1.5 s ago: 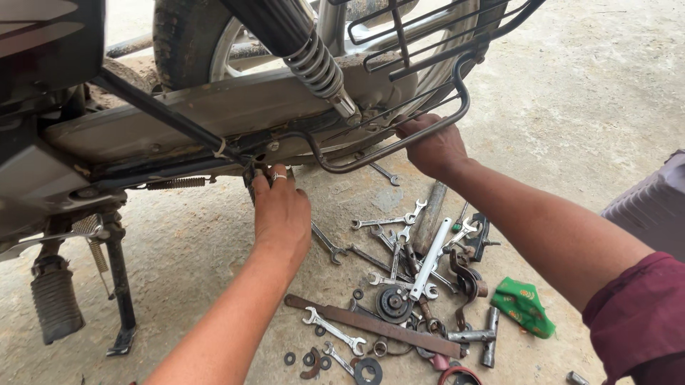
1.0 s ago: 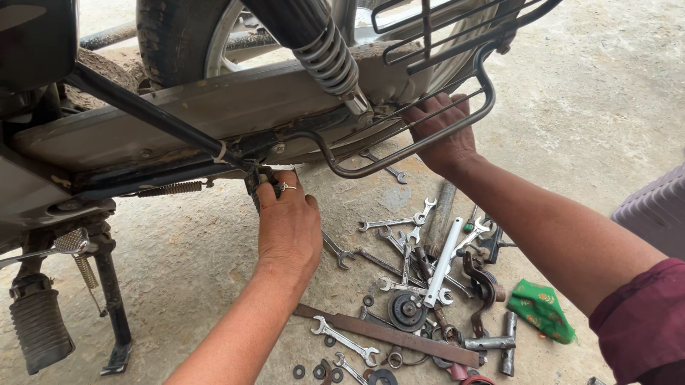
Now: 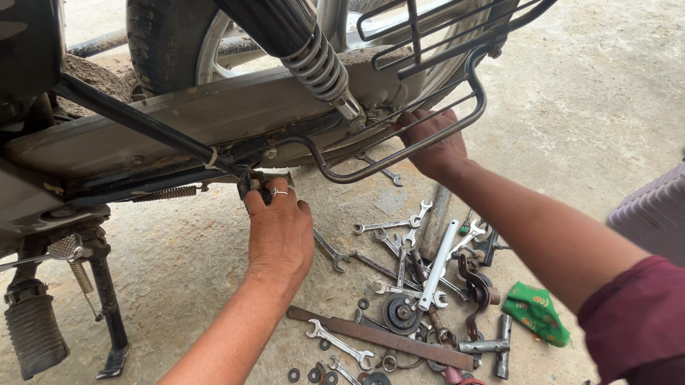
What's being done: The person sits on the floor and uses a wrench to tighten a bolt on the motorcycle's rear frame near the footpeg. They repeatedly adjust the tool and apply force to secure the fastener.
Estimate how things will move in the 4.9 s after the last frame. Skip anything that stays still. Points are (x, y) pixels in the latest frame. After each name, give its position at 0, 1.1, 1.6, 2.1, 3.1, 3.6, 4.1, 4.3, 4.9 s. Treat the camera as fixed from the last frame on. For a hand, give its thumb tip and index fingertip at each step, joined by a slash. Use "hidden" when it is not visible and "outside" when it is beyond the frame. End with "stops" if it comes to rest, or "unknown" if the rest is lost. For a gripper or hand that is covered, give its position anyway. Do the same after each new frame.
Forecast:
small dull steel open-end wrench: (390, 121) (401, 112) (400, 111) (377, 196) (348, 121) (303, 140) (302, 144) (297, 160) (288, 162)
left hand: (298, 223)/(287, 218) (299, 225)/(289, 225) (301, 225)/(297, 226) (297, 231)/(300, 226) (294, 245)/(300, 227) (295, 247)/(305, 228) (292, 245)/(305, 228) (291, 242)/(305, 229) (283, 258)/(276, 194)
right hand: (397, 131)/(401, 130) (408, 121)/(410, 116) (405, 120)/(404, 116) (378, 197)/(380, 200) (354, 131)/(355, 122) (305, 141)/(305, 135) (311, 149)/(320, 142) (305, 161)/(308, 152) (303, 162)/(296, 151)

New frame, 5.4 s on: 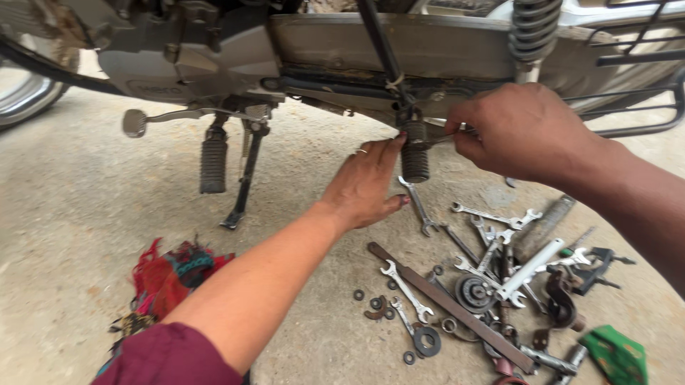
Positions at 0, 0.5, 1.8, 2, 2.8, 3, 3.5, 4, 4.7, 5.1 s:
small dull steel open-end wrench: (444, 136) (399, 158) (307, 99) (310, 101) (346, 80) (325, 83) (345, 102) (364, 120) (372, 102) (385, 85)
left hand: (406, 201)/(398, 134) (318, 196)/(344, 168) (309, 167)/(293, 114) (314, 164)/(290, 107) (308, 135)/(282, 70) (305, 144)/(282, 79) (298, 129)/(299, 68) (298, 122)/(296, 59) (299, 127)/(300, 71) (348, 126)/(349, 72)
right hand: (461, 139)/(456, 130) (419, 162)/(409, 151) (331, 104)/(313, 91) (338, 110)/(316, 96) (359, 95)/(347, 72) (342, 90)/(326, 72) (361, 111)/(351, 92) (380, 128)/(368, 115) (391, 117)/(383, 99) (400, 105)/(395, 84)

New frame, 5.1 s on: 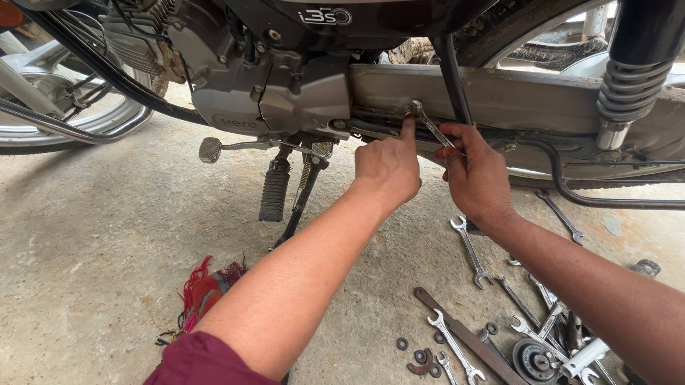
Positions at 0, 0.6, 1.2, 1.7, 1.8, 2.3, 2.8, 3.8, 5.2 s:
small dull steel open-end wrench: (436, 130) (421, 148) (415, 150) (417, 154) (415, 152) (425, 146) (422, 151) (383, 188) (338, 175)
left hand: (395, 165)/(400, 115) (349, 163)/(357, 122) (340, 138)/(301, 79) (319, 153)/(304, 96) (306, 158)/(298, 107) (374, 188)/(410, 155) (303, 198)/(312, 173) (280, 197)/(269, 172) (285, 206)/(285, 181)
right hand: (450, 151)/(445, 130) (444, 166)/(433, 145) (438, 167)/(429, 149) (439, 169)/(432, 150) (440, 169)/(431, 149) (446, 163)/(435, 143) (440, 163)/(433, 148) (402, 194)/(393, 182) (362, 188)/(360, 188)

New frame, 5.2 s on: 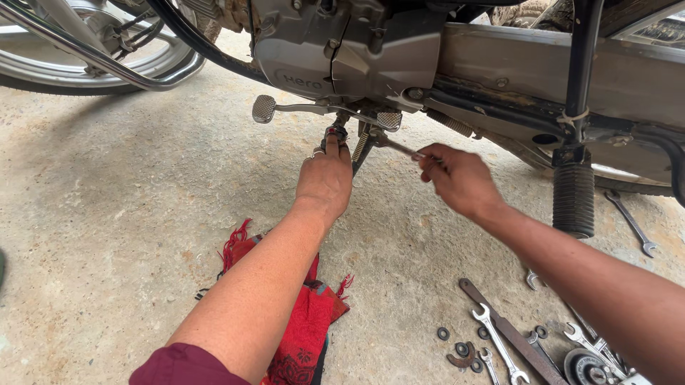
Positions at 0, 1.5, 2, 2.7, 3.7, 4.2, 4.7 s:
small dull steel open-end wrench: (402, 149) (458, 286) (448, 327) stops
shiny chrome open-end wrench: (500, 343) (500, 343) (488, 332) (457, 125) (437, 99) (476, 301) (491, 357)
long steel open-end wrench: (530, 273) (530, 273) (530, 273) (530, 273) (530, 273) (530, 273) (523, 237)
left hand: (335, 176)/(336, 149) (389, 234)/(396, 201) (447, 287)/(450, 267) (408, 174)/(385, 102) (382, 180)/(367, 129) (416, 278)/(416, 247) (449, 279)/(456, 256)
right hand: (425, 166)/(421, 165) (463, 290)/(452, 275) (494, 347)/(498, 329) (464, 139)/(463, 127) (455, 103)/(453, 95) (475, 288)/(473, 291) (528, 255)/(529, 237)

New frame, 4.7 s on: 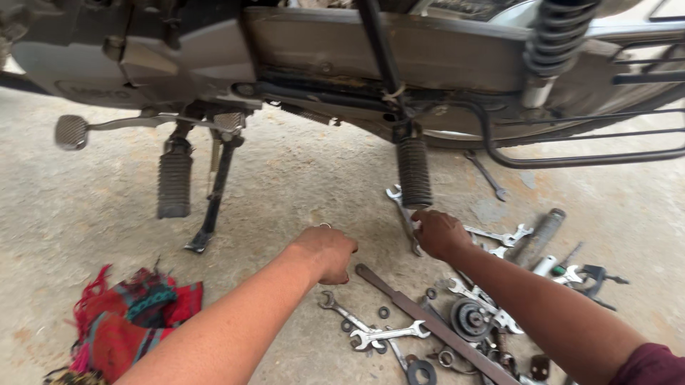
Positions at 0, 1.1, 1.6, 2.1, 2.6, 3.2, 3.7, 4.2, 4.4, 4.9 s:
long steel open-end wrench: (406, 219) (336, 214) (306, 195) (301, 132) (283, 119) (284, 114) (297, 136) (329, 124) (367, 109) (356, 191)
left hand: (343, 280)/(348, 255) (338, 228)/(323, 215) (319, 210)/(313, 162) (296, 166)/(257, 123) (285, 158)/(248, 127) (290, 165)/(250, 123) (314, 166)/(268, 116) (317, 159)/(278, 109) (336, 172)/(299, 114) (339, 242)/(328, 205)
right hand: (415, 234)/(413, 217) (340, 219)/(332, 178) (320, 195)/(327, 185) (335, 141)/(336, 132) (316, 126)/(305, 110) (318, 122)/(309, 110) (323, 154)/(323, 150) (366, 138)/(356, 119) (393, 123)/(380, 99) (380, 199)/(365, 185)

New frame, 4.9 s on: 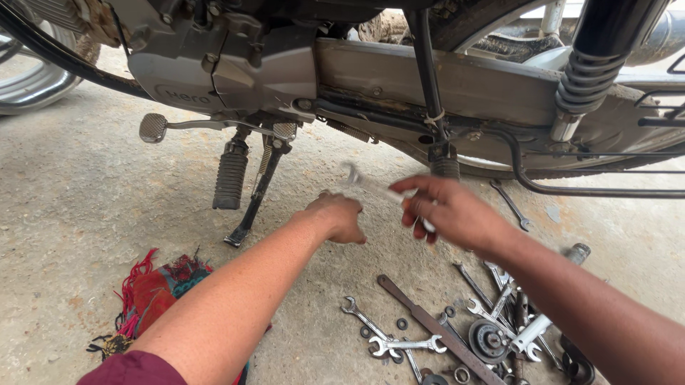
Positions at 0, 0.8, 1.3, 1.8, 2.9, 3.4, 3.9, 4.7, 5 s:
long steel open-end wrench: (387, 194) (448, 254) (442, 272) (428, 263) (431, 284) (432, 297) (451, 305) (602, 168) (598, 166)
red patterned fringed cloth: (166, 305) (166, 305) (200, 336) (295, 332) (225, 257) (258, 260) (258, 260) hidden hidden
left hand: (363, 242)/(356, 207) (376, 240)/(381, 203) (240, 337)/(259, 294) (362, 240)/(362, 237) (253, 337)/(270, 306) (433, 268)/(446, 272) (452, 212)/(450, 216) (443, 229)/(451, 221) (443, 230)/(449, 222)
right hand: (408, 205)/(395, 192) (458, 264)/(453, 253) (447, 298)/(448, 268) (370, 287)/(374, 251) (439, 300)/(439, 279) (440, 302)/(439, 293) (448, 312)/(452, 302) (621, 182)/(615, 182) (617, 176)/(613, 174)

